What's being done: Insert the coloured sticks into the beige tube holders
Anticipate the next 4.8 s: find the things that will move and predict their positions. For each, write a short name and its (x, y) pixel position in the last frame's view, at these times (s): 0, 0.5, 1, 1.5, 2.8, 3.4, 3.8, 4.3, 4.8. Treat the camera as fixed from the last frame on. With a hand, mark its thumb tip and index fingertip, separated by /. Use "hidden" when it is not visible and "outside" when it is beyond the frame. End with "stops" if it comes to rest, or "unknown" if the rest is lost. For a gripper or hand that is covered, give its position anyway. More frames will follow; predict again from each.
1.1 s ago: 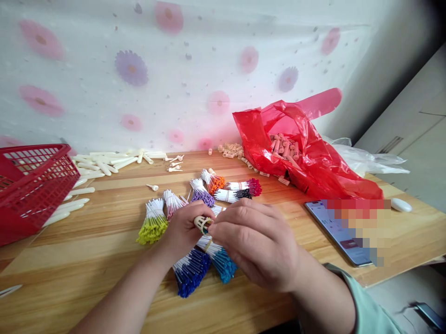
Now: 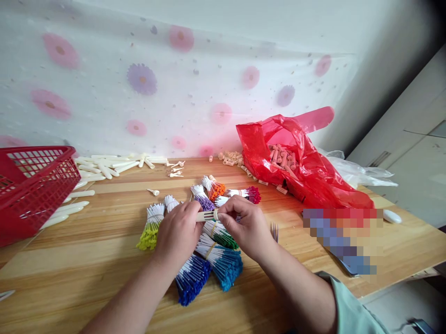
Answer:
beige slotted tube holder: (208, 215) (207, 212) (182, 212) (184, 213) (199, 228) (200, 224) (195, 230) (195, 228) (198, 221)
small cream plastic pin: (175, 174) (175, 174) (175, 174) hidden (205, 233) (204, 225) (210, 231) (206, 229) hidden
left hand: (197, 215)/(199, 218) (204, 213)/(200, 220) (197, 207)/(187, 226) (198, 207)/(185, 226) (209, 227)/(201, 237) (209, 222)/(199, 232) (210, 225)/(199, 234) (206, 225)/(198, 234) (209, 219)/(203, 228)
right hand: (221, 214)/(221, 220) (232, 194)/(228, 201) unknown

